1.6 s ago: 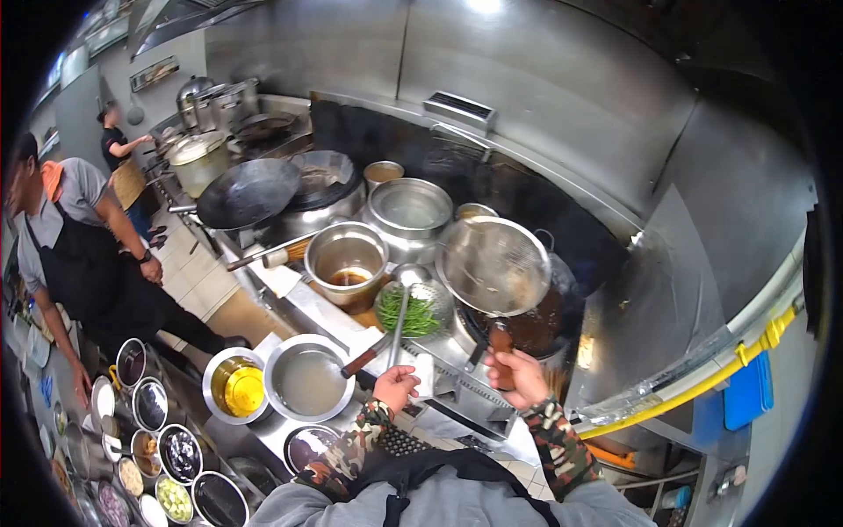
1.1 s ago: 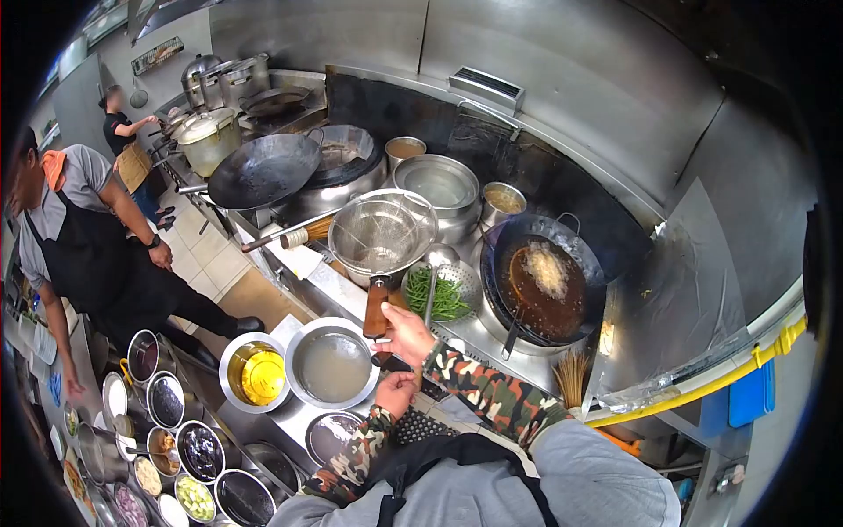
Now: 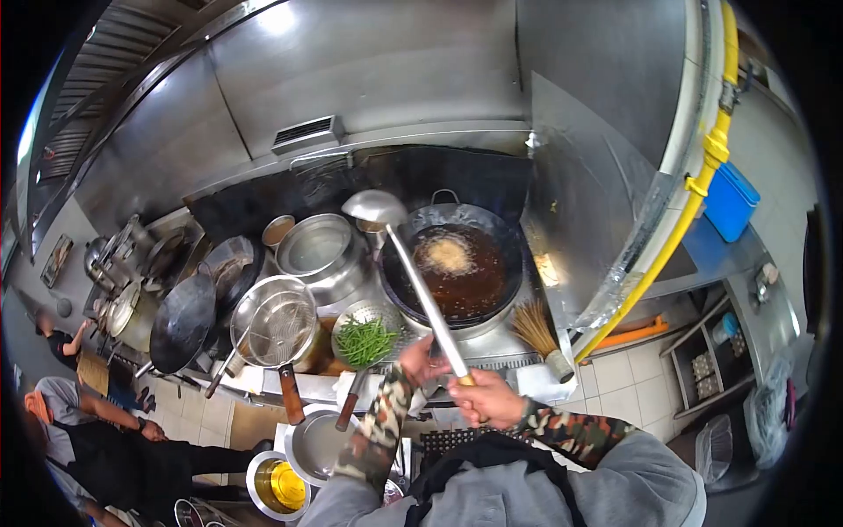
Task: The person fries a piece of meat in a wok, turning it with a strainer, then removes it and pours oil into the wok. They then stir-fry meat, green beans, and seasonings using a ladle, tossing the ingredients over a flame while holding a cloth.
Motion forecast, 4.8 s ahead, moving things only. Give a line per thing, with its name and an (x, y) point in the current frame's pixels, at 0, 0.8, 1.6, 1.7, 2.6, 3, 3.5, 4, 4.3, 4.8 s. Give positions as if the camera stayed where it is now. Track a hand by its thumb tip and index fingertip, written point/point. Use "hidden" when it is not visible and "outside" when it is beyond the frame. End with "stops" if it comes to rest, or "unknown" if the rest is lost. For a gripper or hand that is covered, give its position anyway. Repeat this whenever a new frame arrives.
fine mesh strainer with metal handle: (447, 267) (448, 250) (457, 265) (457, 266) (448, 244) (290, 280) (275, 322) stops
long steel ladle: (375, 211) (473, 250) (481, 235) (480, 230) (460, 235) (409, 241) (355, 266) outside hidden hidden
golden fried piece of meat: (447, 254) (452, 234) (466, 244) (469, 242) (434, 238) (410, 241) (364, 267) outside hidden hidden
left hand: (431, 336)/(442, 343) (448, 347)/(452, 351) (451, 352)/(456, 356) (451, 354)/(455, 358) (445, 342)/(447, 347) (300, 413)/(304, 419) (245, 462)/(236, 466) outside outside outside
right hand: (454, 387)/(452, 384) (528, 311)/(532, 319) (534, 314)/(536, 315) (531, 319)/(530, 317) (528, 311)/(522, 314) (521, 306)/(497, 313) (511, 324)/(481, 330) (456, 479)/(433, 504) outside unknown

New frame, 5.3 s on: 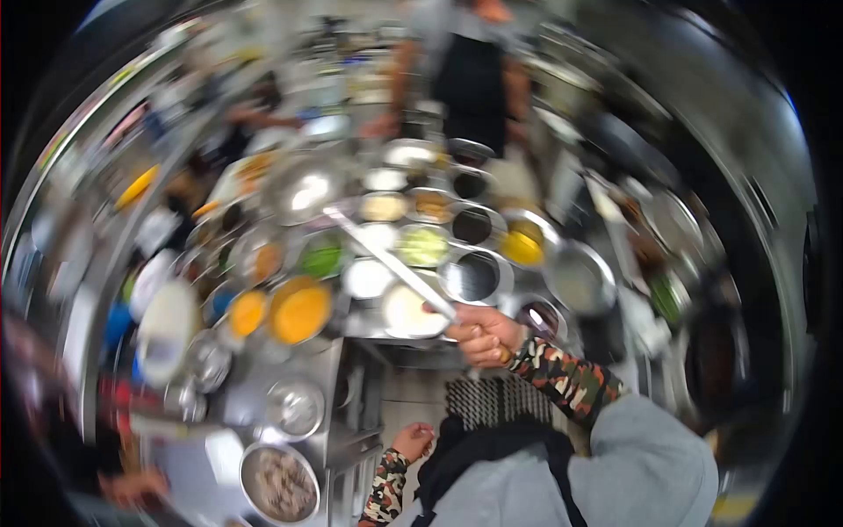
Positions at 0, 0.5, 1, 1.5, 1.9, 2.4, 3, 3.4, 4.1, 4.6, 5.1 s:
long steel ladle: (310, 191) (725, 280) (769, 367) (753, 302) (695, 271) (745, 272) (774, 319) (766, 311) (766, 252) (743, 219) (735, 208)
black two-handled wok: (718, 353) (718, 353) (718, 353) (718, 353) (718, 353) (718, 353) (727, 349) (725, 352) (729, 300) (713, 270) (711, 262)
white cloth: (668, 323) (668, 323) (663, 328) (663, 319) (674, 301) (673, 328) (704, 361) (689, 382) (711, 315) (702, 276) (701, 266)
left hand: (434, 431)/(433, 428) (611, 368)/(609, 364) (650, 344)/(644, 324) (649, 316)/(653, 329) (659, 302)/(665, 319) (666, 335)/(663, 346) (703, 363)/(704, 368) (687, 380)/(684, 388) (707, 321)/(711, 327) (699, 284)/(705, 288) (699, 274)/(705, 276)
right hand: (464, 315)/(434, 316) (689, 444)/(688, 437) (716, 457)/(717, 453) (718, 389)/(723, 381) (671, 333)/(680, 328) (699, 347)/(706, 347) (766, 370)/(766, 372) (773, 365)/(772, 367) (784, 306)/(790, 310) (775, 272)/(776, 275) (766, 247)/(769, 254)

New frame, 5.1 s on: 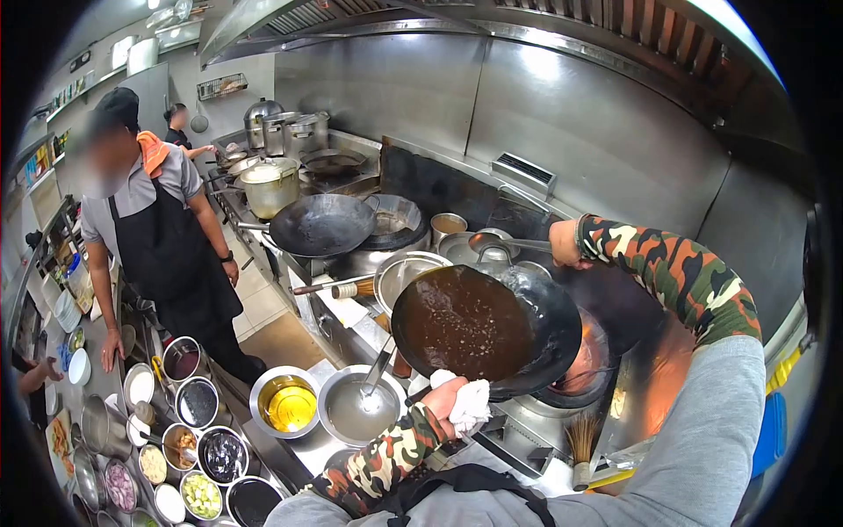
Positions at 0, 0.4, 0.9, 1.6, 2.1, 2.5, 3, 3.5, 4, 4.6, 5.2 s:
long steel ladle: (489, 244) (486, 244) (481, 245) (468, 244) (463, 242) (456, 236) (442, 223) (408, 172) (583, 243) (552, 400) (553, 400)
black two-handled wok: (486, 327) (488, 329) (486, 330) (486, 320) (490, 315) (491, 297) (484, 273) (470, 243) (551, 335) (552, 396) (550, 390)
white cloth: (466, 402) (470, 402) (474, 399) (479, 386) (491, 379) (493, 353) (483, 333) (456, 349) (521, 405) (507, 456) outside
left hand: (473, 383)/(482, 387) (475, 383)/(485, 387) (475, 378)/(488, 383) (481, 365)/(492, 369) (488, 355)/(503, 360) (490, 334)/(503, 337) (479, 311)/(488, 315) (458, 329)/(479, 333) (526, 393)/(531, 401) (521, 440)/(519, 455) outside
right hand: (554, 260)/(563, 262) (553, 256)/(570, 259) (551, 258)/(565, 260) (551, 247)/(558, 244) (537, 232)/(544, 228) (515, 217)/(523, 209) (499, 199)/(504, 194) (470, 168)/(469, 163) (629, 284)/(634, 280) (603, 464)/(602, 445) (504, 505)/(507, 493)

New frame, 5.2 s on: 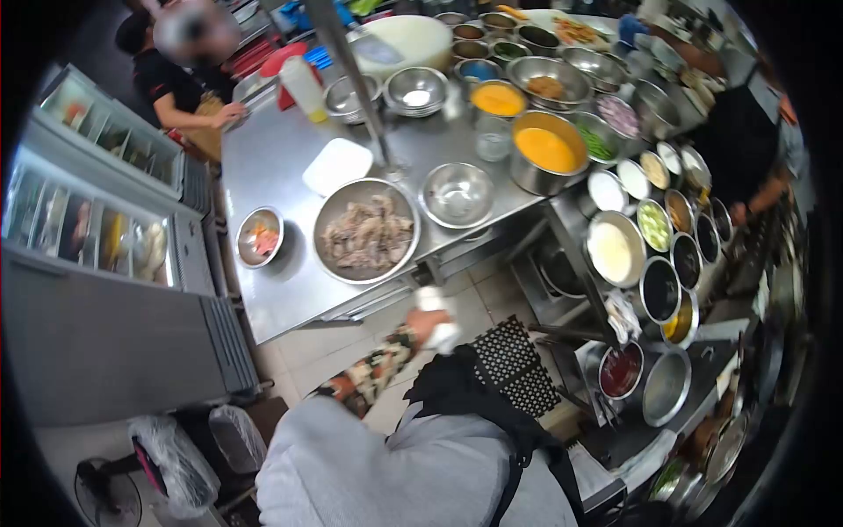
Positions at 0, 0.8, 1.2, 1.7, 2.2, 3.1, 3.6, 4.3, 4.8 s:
long steel ladle: outside outside outside outside (787, 380) (757, 214) (746, 219) (768, 451) outside
white cloth: (437, 320) (611, 497) outside outside (563, 270) (392, 106) (478, 107) (626, 439) (594, 510)
small steel bowl: (259, 237) (495, 243) outside outside (604, 276) (407, 87) (414, 89) stops
pink meat slices with vegetable strips: (263, 240) (496, 249) outside outside stops
left hand: (447, 317)/(443, 318) (491, 287)/(502, 294) outside outside (585, 288)/(573, 279) (411, 121)/(393, 128) (491, 96)/(479, 92) (637, 440)/(627, 447) (603, 509)/(596, 514)
right hand: (571, 504)/(574, 506) outside outside outside (691, 510)/(698, 492) (738, 282)/(738, 288) (727, 272)/(726, 278) outside outside

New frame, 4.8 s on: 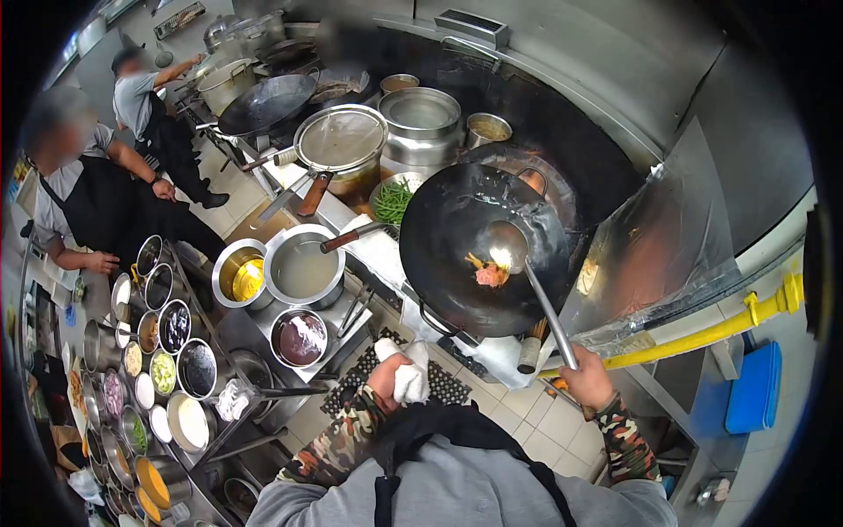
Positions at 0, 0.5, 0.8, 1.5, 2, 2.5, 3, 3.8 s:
long steel ladle: (504, 246) (168, 189) (111, 258) (101, 260) (288, 188) (538, 237) (542, 184) (526, 197)
black two-handled wok: (483, 249) (483, 249) (483, 249) (483, 249) (483, 249) (488, 251) (514, 207) (518, 202)
white cloth: (408, 373) (288, 395) (214, 411) (204, 418) (316, 382) (434, 329) (491, 270) (475, 279)
left hand: (405, 360)/(416, 361) (291, 392)/(304, 379) (215, 409)/(225, 395) (202, 411)/(209, 398) (315, 374)/(330, 377) (443, 312)/(449, 322) (489, 257)/(492, 266) (487, 271)/(488, 284)
right hand: (562, 368)/(563, 350) (282, 256)/(263, 260) (159, 282)/(163, 282) (140, 274)/(139, 280) (421, 375)/(394, 353) (553, 373)/(558, 357) (544, 270)/(543, 274) (539, 273)/(534, 275)

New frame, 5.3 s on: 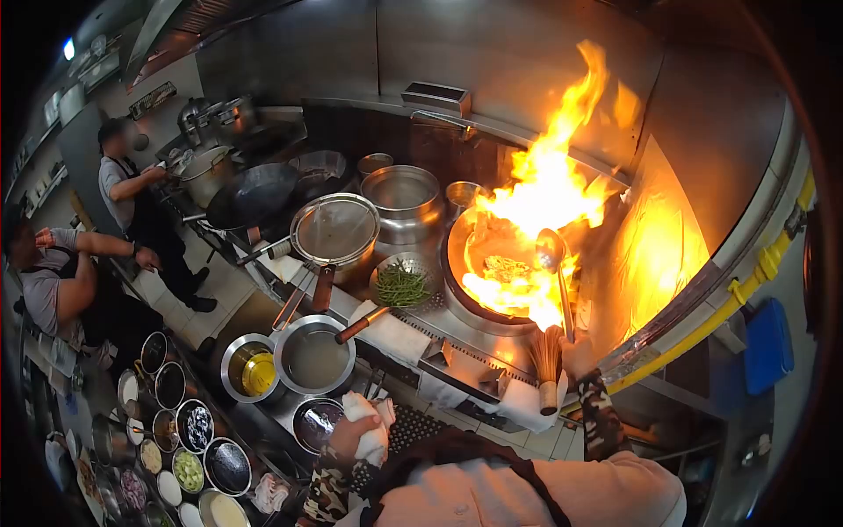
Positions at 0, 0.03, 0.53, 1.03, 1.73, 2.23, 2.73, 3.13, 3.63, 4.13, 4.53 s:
long steel ladle: (551, 249) (550, 251) (428, 185) (396, 188) (494, 264) (530, 257) (517, 246) (508, 260) stops
white cloth: (370, 427) (368, 426) (333, 449) (303, 466) (454, 387) (344, 499) (333, 467) (344, 451) (421, 401) (355, 435) (365, 443)
pink meat slices with vegetable strips: (506, 270) (506, 270) (506, 270) (506, 270) (506, 270) (506, 270) (506, 270) (489, 265) (498, 277) (494, 279) (492, 280)
left hand: (373, 417)/(378, 413) (370, 418)/(376, 414) (337, 442)/(345, 438) (307, 456)/(310, 454) (449, 416)/(449, 398) (361, 497)/(351, 493) (345, 471)/(339, 463) (358, 456)/(353, 443) (431, 418)/(437, 386) (363, 437)/(359, 421) (376, 446)/(381, 418)
right hand: (562, 340)/(565, 336) (560, 338)/(564, 334) (469, 255)/(473, 266) (427, 215)/(431, 220) (542, 302)/(542, 308) (532, 331)/(536, 329) (541, 338)/(542, 330) (532, 317)/(533, 325) (555, 322)/(554, 313) (532, 323)/(530, 327) (528, 316)/(531, 323)

